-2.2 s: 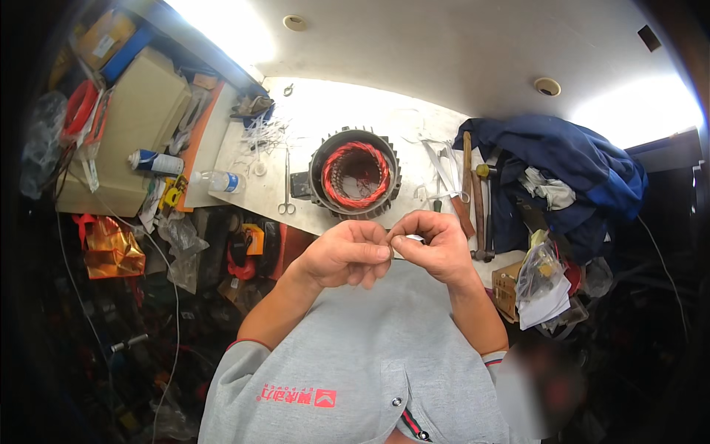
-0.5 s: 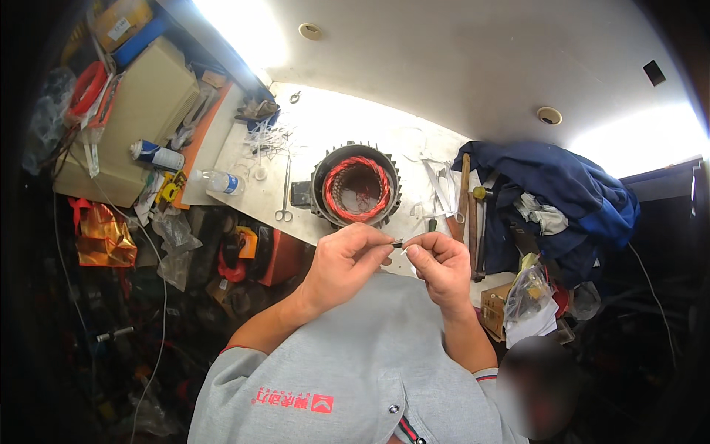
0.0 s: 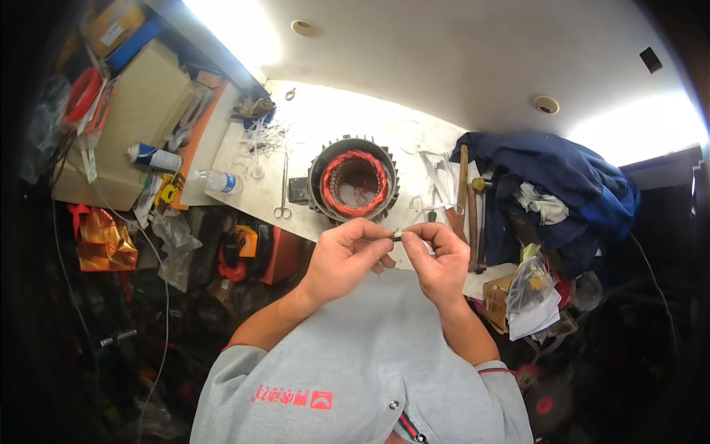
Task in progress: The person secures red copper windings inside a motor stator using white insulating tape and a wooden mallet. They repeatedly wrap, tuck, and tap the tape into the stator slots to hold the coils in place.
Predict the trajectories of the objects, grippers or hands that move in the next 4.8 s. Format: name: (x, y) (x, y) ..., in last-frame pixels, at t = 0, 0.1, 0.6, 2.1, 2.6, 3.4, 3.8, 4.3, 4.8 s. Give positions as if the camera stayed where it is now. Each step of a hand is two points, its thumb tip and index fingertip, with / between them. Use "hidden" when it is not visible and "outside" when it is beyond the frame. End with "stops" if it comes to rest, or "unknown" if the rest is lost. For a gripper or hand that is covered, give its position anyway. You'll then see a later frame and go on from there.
white insulating tape: (399, 234) (397, 234) (396, 234) (419, 245) (420, 245) (397, 260) (412, 246) (403, 246) (415, 255)

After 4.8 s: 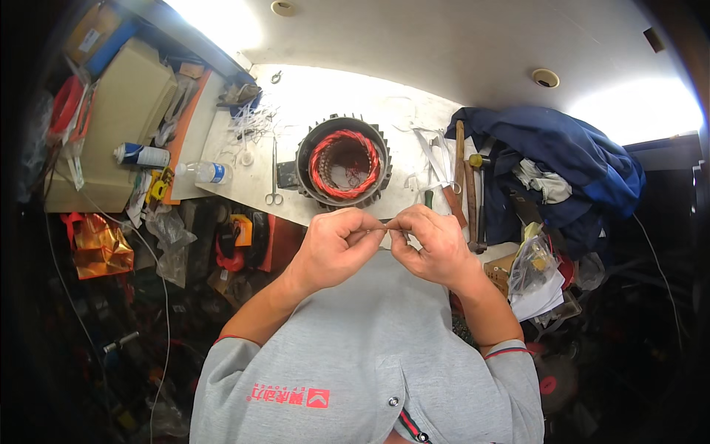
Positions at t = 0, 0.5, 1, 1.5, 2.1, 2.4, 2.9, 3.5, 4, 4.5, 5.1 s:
white insulating tape: (409, 239) (407, 239) (417, 196) (410, 205) (402, 215) (378, 270) (377, 261) (350, 231) (397, 220) (381, 217) (405, 161)
thin copper threading wire: (386, 226) (388, 230) (395, 196) (384, 221) (402, 209) (364, 259) (362, 269) (331, 262) (367, 246) (361, 238) (361, 235)
left hand: (375, 235)/(374, 233) (375, 238)/(376, 237) (135, 160)/(132, 173) (74, 295)/(81, 299) (190, 250)/(221, 270) (314, 238)/(329, 246) (316, 232)/(326, 228) (302, 218)/(315, 224) (296, 210)/(306, 221) (296, 209)/(304, 219) (338, 192)/(340, 192)
right hand: (395, 233)/(395, 224) (393, 235)/(395, 227) (420, 198)/(421, 196) (398, 214)/(398, 211) (411, 206)/(413, 201) (372, 257)/(363, 251) (361, 260)/(363, 252) (331, 241)/(335, 232) (382, 214)/(385, 223) (367, 213)/(371, 211) (349, 214)/(355, 220)

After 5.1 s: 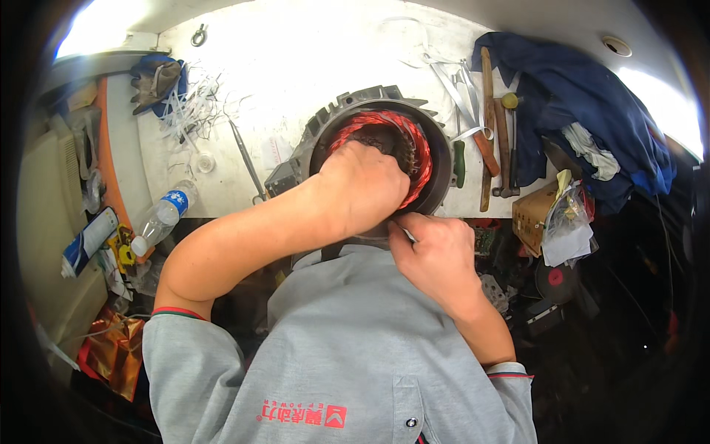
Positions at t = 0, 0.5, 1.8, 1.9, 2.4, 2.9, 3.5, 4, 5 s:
white insulating tape: (457, 139) (417, 246) (490, 316) (497, 317) (499, 298) (420, 249) (430, 257) (415, 230) (400, 241)
thin copper threading wire: (395, 218) hidden (341, 32) stops
left hand: (369, 195)/(371, 192) (354, 147)/(354, 137) (366, 179)/(364, 169) (363, 141)/(357, 131) (334, 116)/(354, 103) outside (365, 181)/(360, 173) (378, 116)/(373, 106) (381, 239)/(399, 232)
right hand: (398, 227)/(407, 234) (406, 271)/(416, 226) (548, 412)/(572, 388) (550, 403)/(575, 379) (540, 404)/(552, 394) (472, 314)/(482, 309) (483, 331)/(489, 324) (445, 248)/(449, 234) (413, 263)/(404, 268)

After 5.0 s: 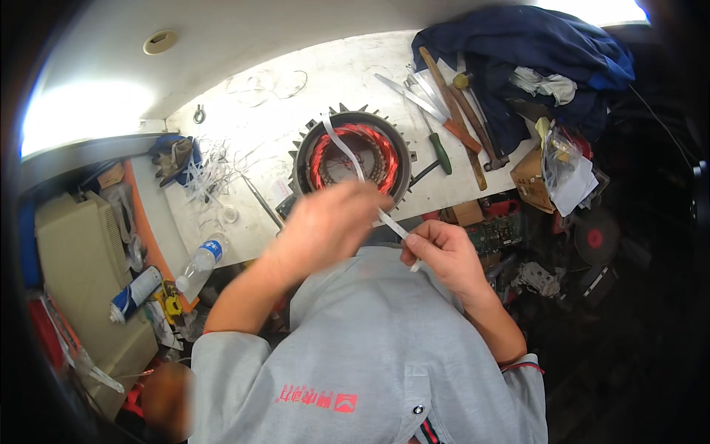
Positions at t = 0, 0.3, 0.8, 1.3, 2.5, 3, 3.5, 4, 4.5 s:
white insulating tape: (392, 224) (395, 225) (408, 159) (383, 150) (369, 143) (365, 154) (367, 150) (371, 150) (362, 153)
left hand: (369, 223)/(382, 213) (347, 186)/(341, 178) (392, 162)/(382, 153) (380, 196)/(380, 192) (377, 172)/(370, 180) (369, 224)/(365, 199) (373, 210)/(374, 194) (378, 175)/(370, 176) (374, 214)/(365, 205)
right hand: (408, 239)/(405, 248) (429, 249)/(429, 254) (391, 183)/(383, 187) (410, 179)/(401, 184) (379, 201)/(386, 179) (382, 201)/(384, 209) (385, 195)/(389, 203) (388, 198)/(389, 187) (383, 196)/(386, 206)

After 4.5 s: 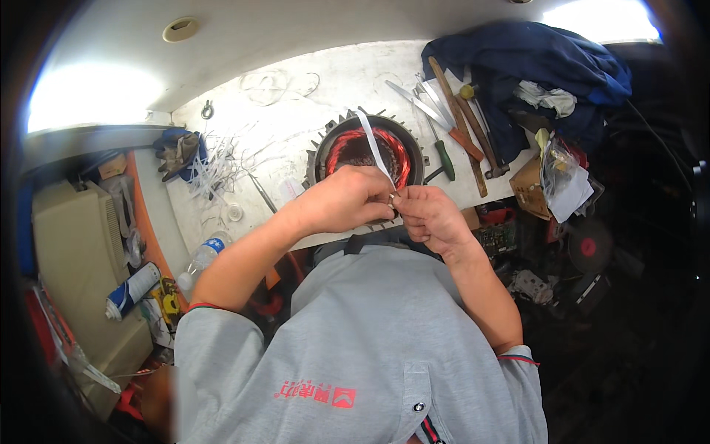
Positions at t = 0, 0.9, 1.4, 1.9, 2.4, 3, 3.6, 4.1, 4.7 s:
white insulating tape: (377, 155) (393, 163) (395, 162) (391, 159) (374, 151) (372, 150) (374, 151) (384, 160) (379, 161)
left hand: (387, 215)/(378, 205) (379, 194)/(374, 183) (385, 208)/(398, 200) (376, 200)/(385, 194) (374, 193)/(376, 189) (373, 195)/(384, 191) (381, 223)/(374, 202) (370, 184)/(370, 180) (375, 206)/(370, 212)
right hand: (395, 198)/(398, 208) (415, 224)/(420, 226) (416, 218)/(416, 216) (405, 208)/(408, 202) (392, 201)/(400, 207) (396, 199)/(400, 204) (395, 199)/(394, 200) (402, 216)/(411, 217) (430, 208)/(421, 227)

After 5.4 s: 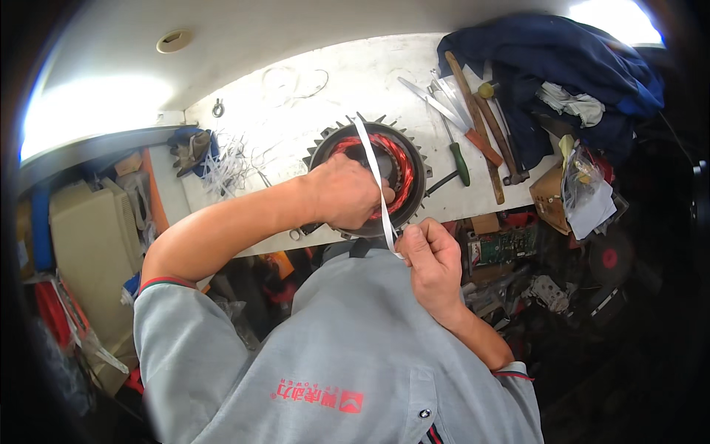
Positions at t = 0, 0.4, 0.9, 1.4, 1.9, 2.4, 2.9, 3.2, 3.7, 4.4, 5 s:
white insulating tape: (378, 178) (417, 150) (388, 152) (385, 158) (397, 165) (391, 167) (394, 160) (392, 155) (391, 151) (374, 165) (369, 165)
left hand: (369, 206)/(369, 200) (385, 187)/(388, 184) (386, 201)/(388, 193) (383, 202)/(383, 193) (377, 195)/(378, 189) (375, 198)/(371, 197) (375, 190)/(370, 185) (377, 193)/(370, 184) (382, 190)/(370, 182) (369, 208)/(367, 203) (375, 210)/(368, 207)
right hand: (413, 224)/(413, 250) (448, 177)/(439, 176) (413, 128)/(423, 109) (403, 203)/(405, 202) (406, 204)/(400, 189) (403, 203)/(403, 195) (408, 223)/(408, 217) (407, 219)/(402, 216) (399, 221)/(397, 216) (375, 211)/(381, 207) (480, 182)/(487, 170)

